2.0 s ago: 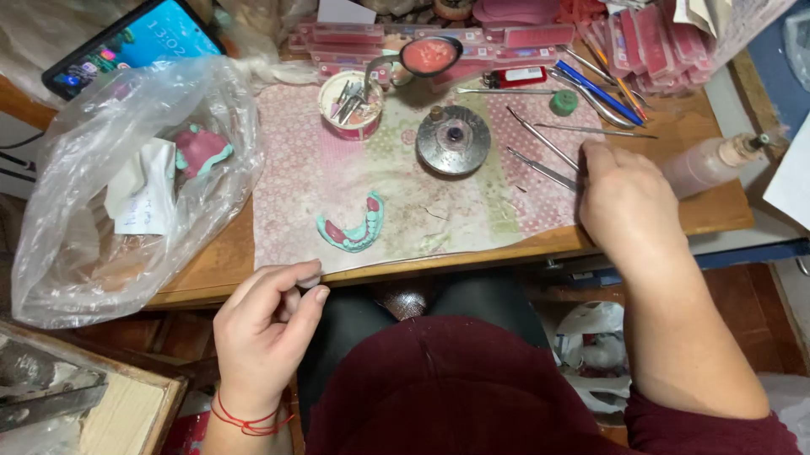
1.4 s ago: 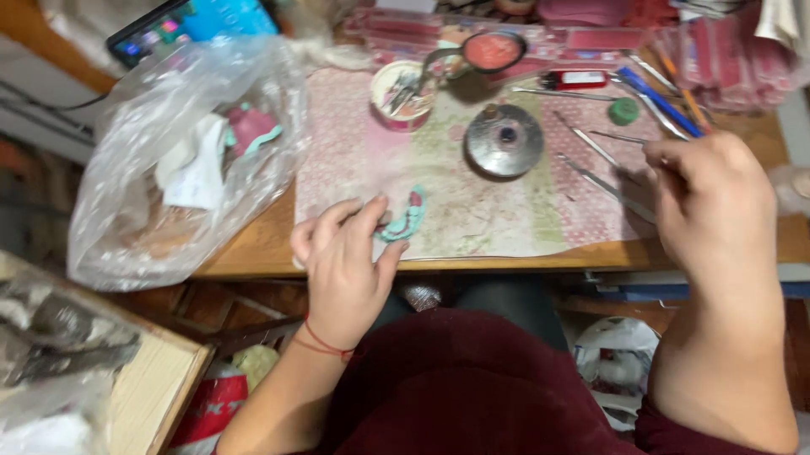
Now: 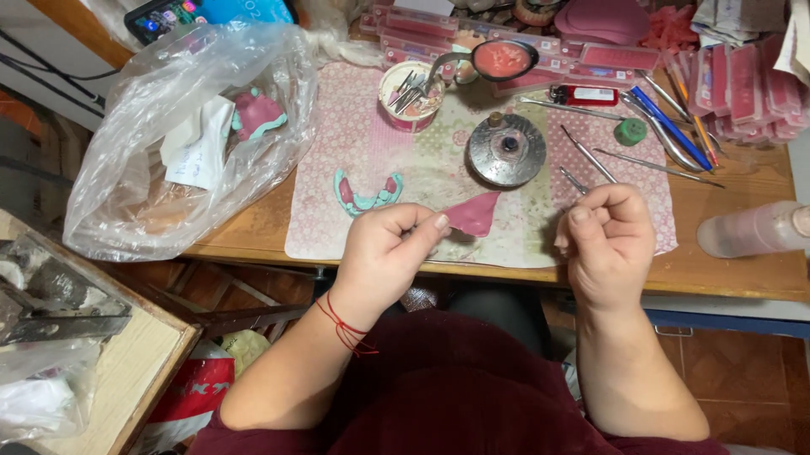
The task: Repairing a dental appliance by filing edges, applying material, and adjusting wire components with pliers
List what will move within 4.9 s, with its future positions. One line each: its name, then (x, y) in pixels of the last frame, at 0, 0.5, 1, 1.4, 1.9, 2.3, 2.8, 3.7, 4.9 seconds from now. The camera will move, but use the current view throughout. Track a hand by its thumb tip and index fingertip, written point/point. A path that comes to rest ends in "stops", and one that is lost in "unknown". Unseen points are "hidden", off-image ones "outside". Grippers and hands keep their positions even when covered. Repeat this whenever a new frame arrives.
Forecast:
triangular pink wax sheet: (473, 214) (512, 232) (514, 226) (472, 150) (493, 112) (503, 136) (506, 140) (505, 118) (506, 127)
flat-handled steel scalpel: (573, 182) (573, 182) (573, 182) (573, 182) (573, 182) (573, 182) (573, 182) (620, 191) (676, 192)
left hand: (441, 220)/(442, 243) (481, 228)/(479, 238) (508, 242)/(505, 241) (459, 158)/(458, 156) (471, 124)/(484, 106) (492, 148)/(467, 134) (493, 143)/(462, 137) (494, 122)/(474, 127) (493, 133)/(473, 140)
right hand: (574, 203)/(583, 201) (530, 233)/(527, 231) (538, 232)/(534, 234) (539, 229)/(529, 223) (582, 223)/(571, 213) (603, 212)/(607, 204) (644, 207)/(633, 203) (623, 210)/(623, 187) (624, 210)/(650, 167)

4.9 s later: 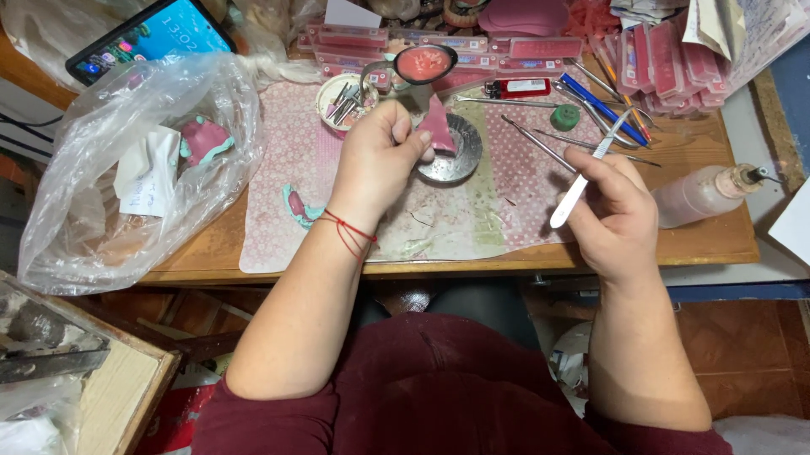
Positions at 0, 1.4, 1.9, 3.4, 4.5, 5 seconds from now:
triangular pink wax sheet: (437, 126) (436, 127) (436, 144) (478, 227) (470, 220) (473, 223)
flat-handled steel scalpel: (589, 171) (570, 182) (561, 183) (564, 192) (475, 210) (480, 210)
left hand: (427, 134)/(406, 143) (427, 133)/(406, 141) (428, 154)/(398, 161) (480, 244)/(461, 235) (473, 229)/(471, 225) (473, 231)/(469, 226)
right hand: (555, 193)/(571, 150) (548, 197)/(555, 170) (551, 195)/(554, 171) (582, 205)/(575, 163) (487, 231)/(497, 235) (486, 233)/(501, 239)

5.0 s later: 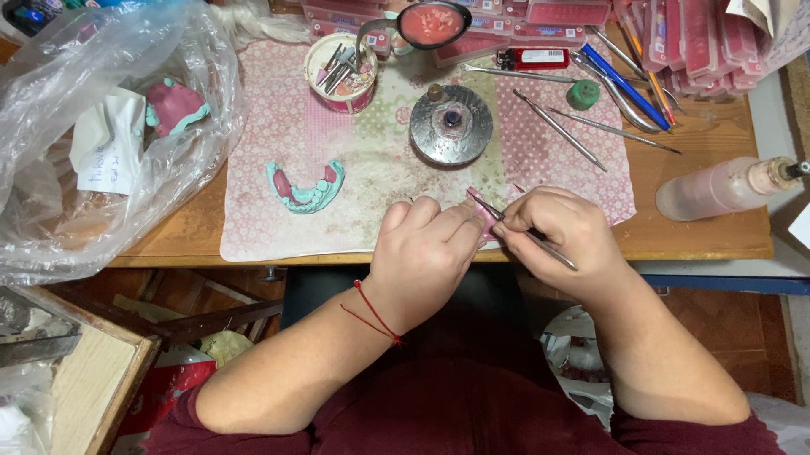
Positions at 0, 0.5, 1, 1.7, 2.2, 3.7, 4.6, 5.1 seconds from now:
triangular pink wax sheet: (482, 217) (482, 215) (482, 215) (483, 219) (485, 217) (474, 252) (478, 253) (471, 281)
flat-handled steel scalpel: (528, 233) (529, 243) (525, 249) (527, 264) (531, 273) (595, 184) (589, 195) (589, 195)
thin pink wax strip: hidden hidden hidden hidden hidden hidden (502, 223) (493, 263)
left hand: (483, 226)/(478, 220) (482, 227)/(477, 220) (480, 228)/(478, 222) (481, 230)/(477, 225) (480, 228)/(477, 225) (457, 256)/(466, 260) (449, 279)/(472, 266) (463, 289)/(466, 290)
right hand: (496, 228)/(512, 235) (503, 232)/(520, 246) (502, 233)/(522, 254) (511, 249)/(526, 270) (513, 257)/(526, 278) (632, 256)/(593, 161) (484, 264)/(479, 254) (477, 289)/(486, 290)

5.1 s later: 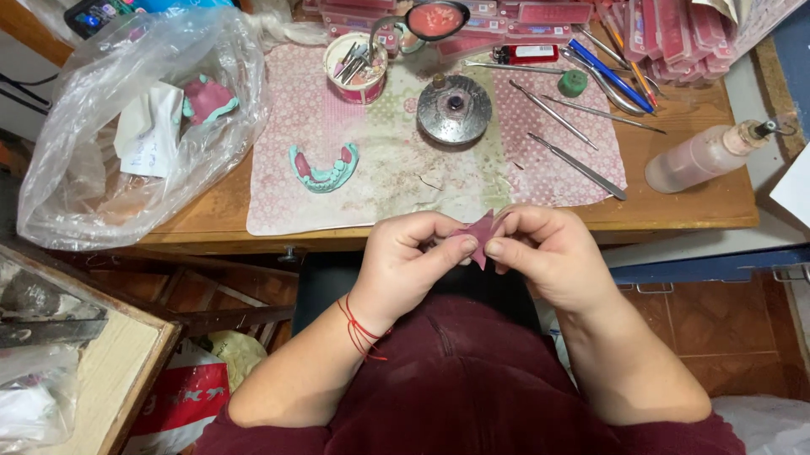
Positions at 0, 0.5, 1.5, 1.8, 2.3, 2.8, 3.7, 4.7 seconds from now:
teal horseshoe-shaped lower dental model with pink wax: (324, 173) (324, 173) (324, 173) (324, 173) (324, 173) (324, 173) (393, 194) (398, 201)
triangular pink wax sheet: (480, 236) (478, 241) (656, 371) hidden hidden hidden hidden hidden
thin pink wax strip: (499, 222) (499, 225) (773, 374) (668, 325) (472, 288) (476, 213) (482, 99) (461, 81)
left hand: (473, 239)/(475, 240) (475, 244)/(475, 243) (642, 375)/(623, 378) (648, 353)/(653, 318) (459, 281)/(455, 288) (335, 195)/(298, 172) (406, 214)/(365, 126) (422, 92)/(409, 95)
right hand: (485, 247)/(493, 248) (491, 248)/(493, 253) (791, 384)/(808, 378) (674, 344)/(675, 325) (489, 301)/(480, 297) (494, 137)/(507, 144) (502, 112)/(507, 106) (499, 101)/(505, 85)

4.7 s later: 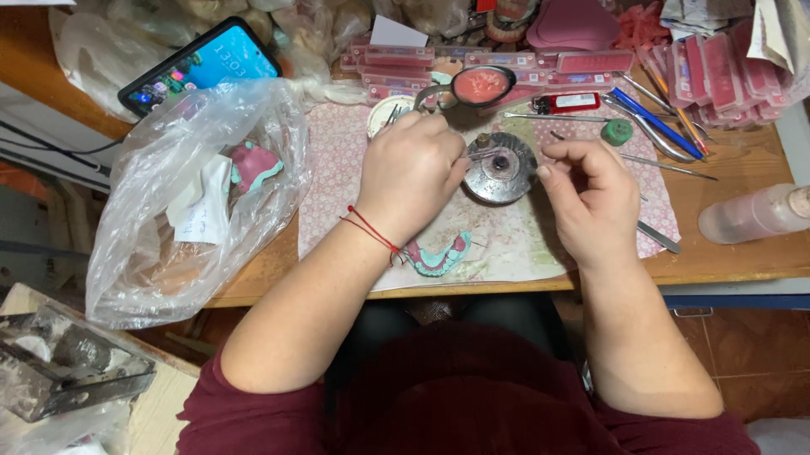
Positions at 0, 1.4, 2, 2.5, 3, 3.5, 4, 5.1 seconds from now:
thin pink wax strip: (501, 149) (429, 260) (429, 262) (432, 260) (435, 256) (439, 257) (440, 256) hidden
left hand: (462, 160)/(449, 164) (421, 261)/(426, 255) (432, 282)/(414, 259) (434, 270)/(417, 271) (433, 268)/(422, 267) (435, 276)/(434, 267) stops
right hand: (541, 166)/(547, 152) (468, 244)/(446, 240) (465, 247)/(432, 245) (463, 242)/(436, 238) (462, 258)/(440, 238) (457, 264)/(439, 239) (457, 262)/(446, 242) (452, 264)/(442, 254)

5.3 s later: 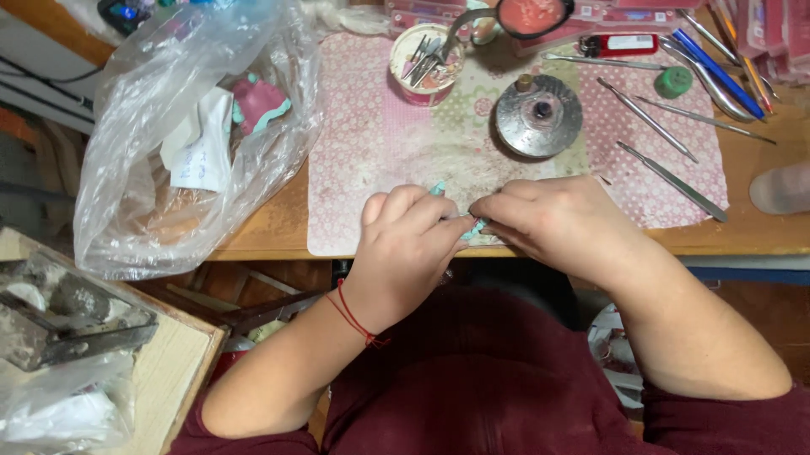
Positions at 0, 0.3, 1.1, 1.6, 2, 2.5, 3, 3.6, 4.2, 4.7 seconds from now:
teal horseshoe-shaped lower dental model with pink wax: (467, 224) (476, 213) (501, 229) (511, 228) (508, 224) (505, 215) (501, 198) (502, 188) stops
thin pink wax strip: hidden (476, 217) (499, 236) (508, 232) (506, 228) (501, 222) (496, 206) (496, 196) stops
translucent plastic alcohol torch bottle: (782, 190) (782, 190) (782, 190) (782, 190) (782, 190) (782, 190) outside (559, 207) (557, 215) (527, 227)
left hand: (471, 235)/(467, 222) (480, 247)/(460, 197) (499, 242)/(491, 207) (508, 237)/(503, 201) (495, 230)/(499, 201) (494, 236)/(479, 192) (501, 217)/(471, 167) (479, 198)/(476, 167) (492, 207)/(462, 166) (477, 196)/(456, 171)
right hand: (487, 226)/(486, 215) (513, 208)/(505, 206) (550, 225)/(534, 220) (548, 227)/(532, 215) (550, 232)/(531, 209) (772, 239)/outside (769, 189)/outside (531, 257)/(575, 191) (533, 256)/(571, 203) (503, 267)/(534, 216)

